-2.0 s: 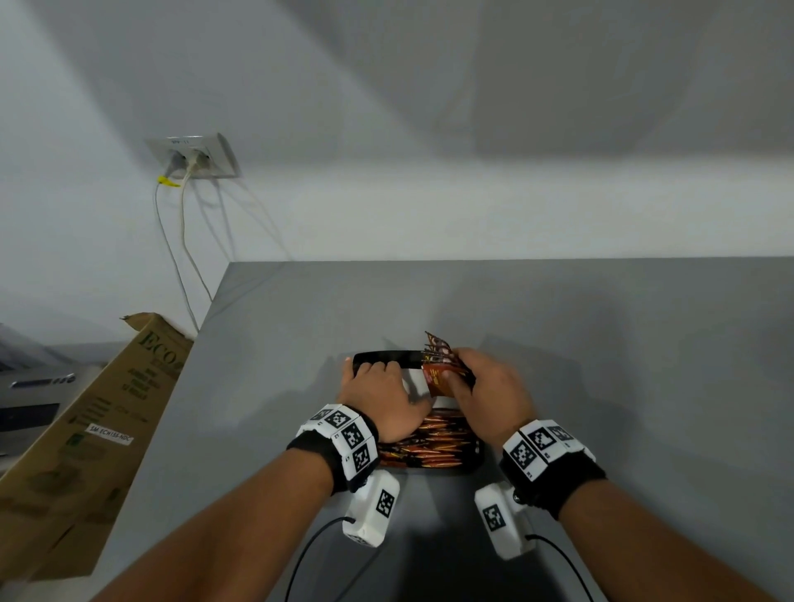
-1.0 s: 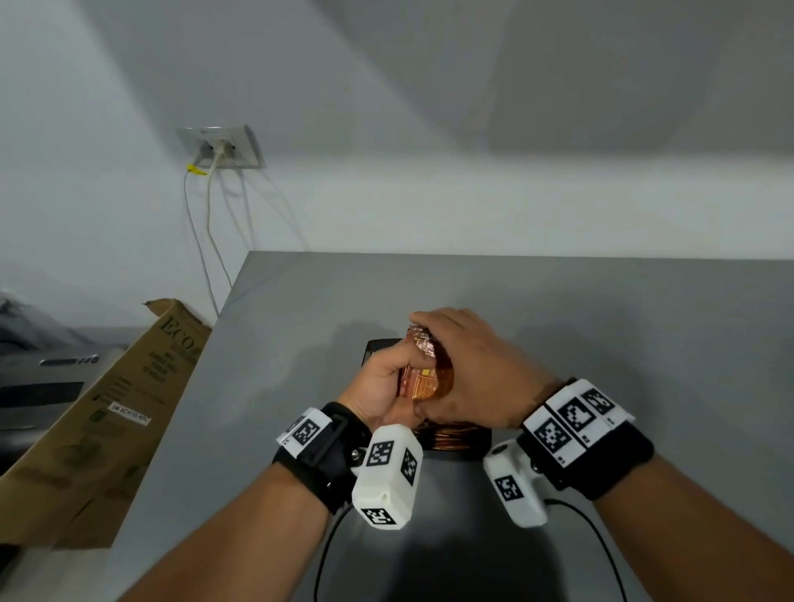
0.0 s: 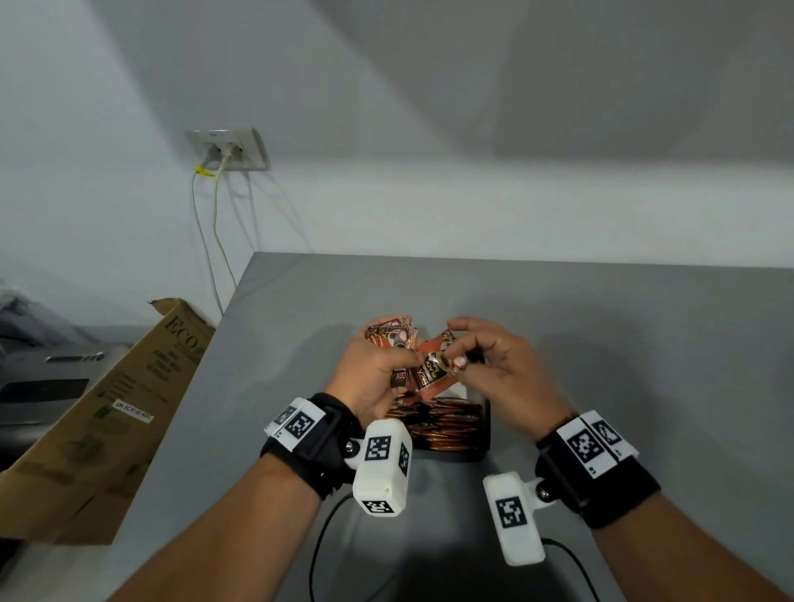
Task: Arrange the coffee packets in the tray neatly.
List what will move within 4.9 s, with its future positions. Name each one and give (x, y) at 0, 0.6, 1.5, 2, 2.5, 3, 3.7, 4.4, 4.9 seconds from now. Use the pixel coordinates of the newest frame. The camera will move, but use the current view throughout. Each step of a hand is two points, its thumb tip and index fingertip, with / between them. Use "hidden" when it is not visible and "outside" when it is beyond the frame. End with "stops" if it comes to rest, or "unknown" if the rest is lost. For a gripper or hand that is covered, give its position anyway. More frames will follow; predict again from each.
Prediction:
bunch of orange coffee packets: (407, 354) (400, 350) (419, 353) (425, 349) (432, 356) (425, 361) (432, 361) (426, 364) (443, 346)
left hand: (428, 363)/(418, 334) (411, 344)/(411, 326) (408, 319)/(408, 325) (427, 364)/(421, 341) (427, 359)/(421, 338) (423, 342)/(414, 324) (433, 371)/(437, 344) (426, 351)/(408, 321) (414, 375)/(409, 345)
right hand: (451, 372)/(446, 356) (462, 358)/(451, 333) (435, 365)/(429, 343) (459, 341)/(453, 335) (459, 346)/(442, 338) (437, 366)/(428, 349) (452, 339)/(434, 335) (438, 360)/(430, 347) (474, 321)/(458, 314)

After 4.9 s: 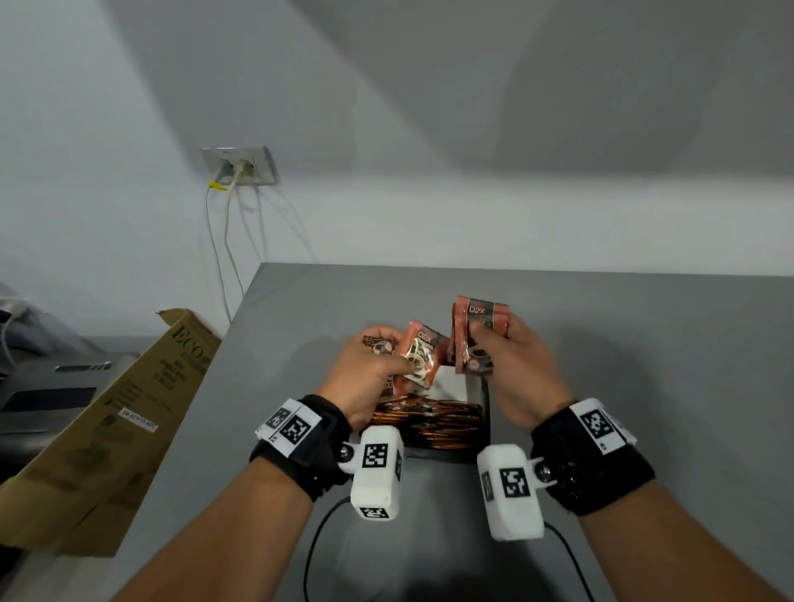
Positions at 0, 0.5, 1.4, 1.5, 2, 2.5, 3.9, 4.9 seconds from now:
bunch of orange coffee packets: (444, 346) (443, 357) (451, 352) (442, 353) (438, 363) (438, 370) (432, 376) (415, 378)
left hand: (417, 375)/(412, 346) (409, 358)/(408, 332) (414, 372)/(409, 346) (415, 364)/(404, 339) (410, 360)/(410, 336) (422, 355)/(414, 346) (441, 352)/(454, 353) (431, 372)/(429, 328)
right hand: (473, 323)/(458, 316) (469, 339)/(452, 335) (479, 330)/(465, 322) (473, 341)/(456, 336) (467, 348)/(450, 342) (448, 365)/(434, 358) (438, 356)/(415, 350) (406, 424)/(396, 344)

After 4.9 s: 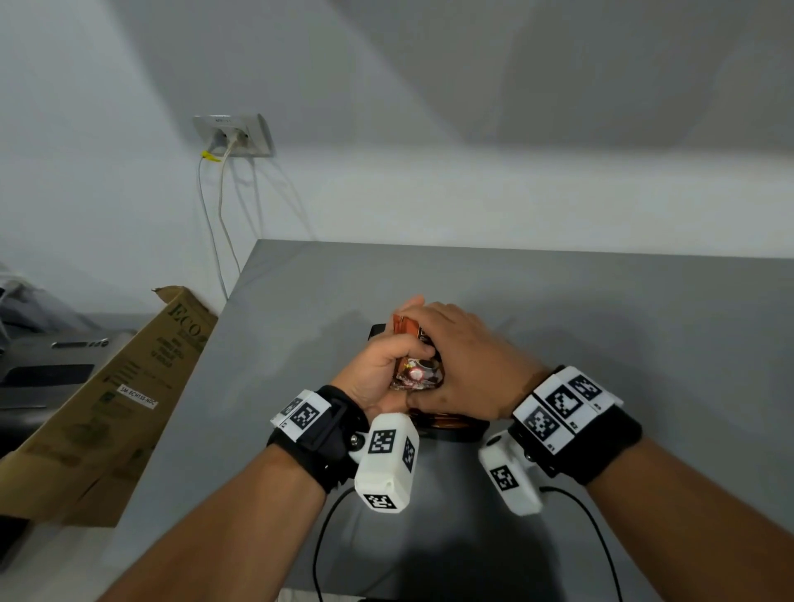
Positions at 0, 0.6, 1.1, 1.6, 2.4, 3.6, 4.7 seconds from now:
bunch of orange coffee packets: (416, 356) (408, 344) (367, 340) (347, 345) (387, 338) (336, 352) (368, 335)
orange and black coffee packet: hidden hidden (461, 303) (460, 338) hidden hidden hidden
left hand: (433, 350)/(430, 305) (435, 362)/(425, 302) (392, 315)/(376, 297) (363, 332)/(357, 311) (406, 341)/(401, 304) (349, 337)/(340, 315) (390, 352)/(392, 299)
right hand: (406, 402)/(396, 321) (428, 336)/(424, 316) (474, 298)/(480, 293) (472, 329)/(465, 324) (424, 312)/(414, 297) (434, 324)/(429, 326) (376, 320)/(370, 309)

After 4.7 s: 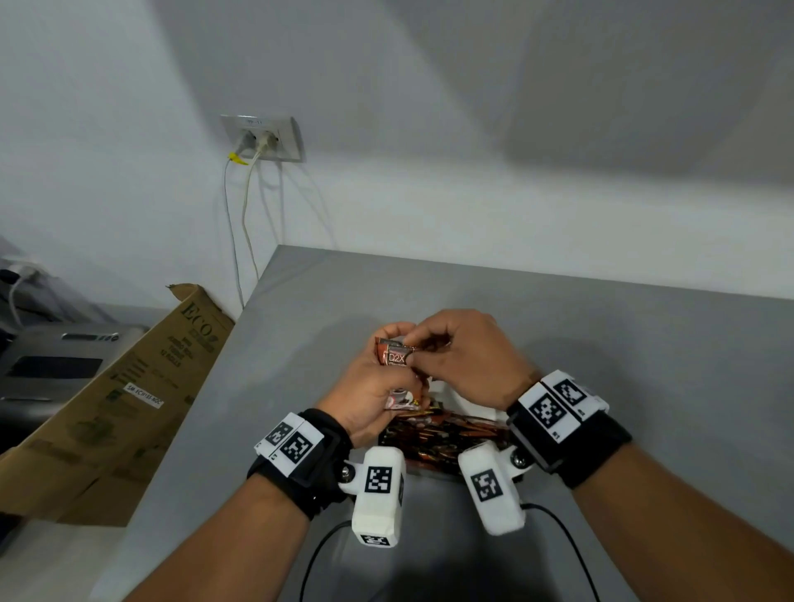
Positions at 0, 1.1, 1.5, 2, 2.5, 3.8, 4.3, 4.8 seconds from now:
bunch of orange coffee packets: (398, 372) (327, 387) (333, 395) (394, 373) (426, 380) (397, 386) (390, 365) (365, 384)
orange and black coffee packet: hidden hidden hidden hidden hidden hidden (462, 349) (450, 369)
left hand: (422, 394)/(425, 331) (349, 375)/(337, 351) (343, 386)/(342, 357) (415, 395)/(415, 332) (447, 360)/(440, 326) (409, 391)/(406, 348) (420, 361)/(406, 334) (385, 381)/(377, 351)
right hand: (409, 356)/(403, 344) (434, 350)/(422, 355) (434, 346)/(423, 351) (406, 361)/(396, 344) (444, 357)/(443, 347) (510, 357)/(510, 352) (477, 336)/(468, 334) (472, 355)/(452, 361)

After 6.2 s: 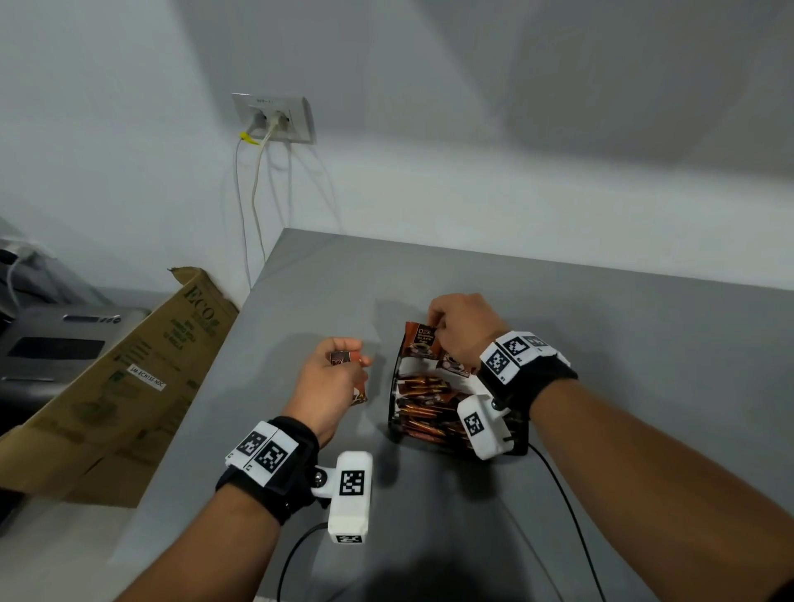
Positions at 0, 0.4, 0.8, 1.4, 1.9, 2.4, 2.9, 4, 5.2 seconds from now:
bunch of orange coffee packets: (352, 375) (359, 376) (411, 345) hidden hidden hidden hidden hidden hidden
second bunch of orange coffee packets: hidden hidden hidden hidden hidden (411, 379) (415, 373) (424, 337) (471, 349)
left hand: (354, 379)/(361, 349) (364, 376)/(368, 346) (421, 366)/(402, 327) (380, 372)/(381, 350) (397, 383)/(390, 355) (417, 388)/(391, 355) (425, 399)/(395, 362) (434, 331)/(446, 324) (466, 348)/(467, 321)
right hand: (447, 327)/(430, 329) (445, 330)/(428, 333) (428, 335)/(417, 329) (443, 336)/(424, 341) (428, 367)/(423, 356) (421, 384)/(417, 367) (425, 376)/(413, 359) (435, 338)/(429, 328) (508, 328)/(504, 313)

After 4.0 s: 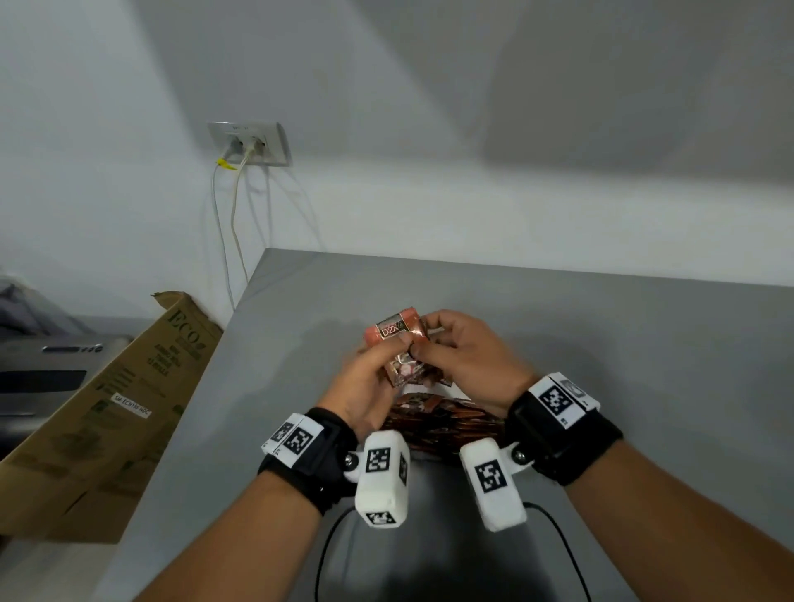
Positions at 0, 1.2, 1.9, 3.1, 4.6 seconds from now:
second bunch of orange coffee packets: (402, 346) (448, 355) (449, 360) (438, 374) (402, 362)
left hand: (411, 339)/(423, 333) (443, 355)/(443, 329) (439, 364)/(442, 342) (441, 377)/(457, 338) (433, 356)/(411, 316)
right hand: (412, 347)/(406, 337) (482, 333)/(477, 318) (470, 349)/(469, 332) (434, 381)/(448, 323) (476, 322)/(475, 324)

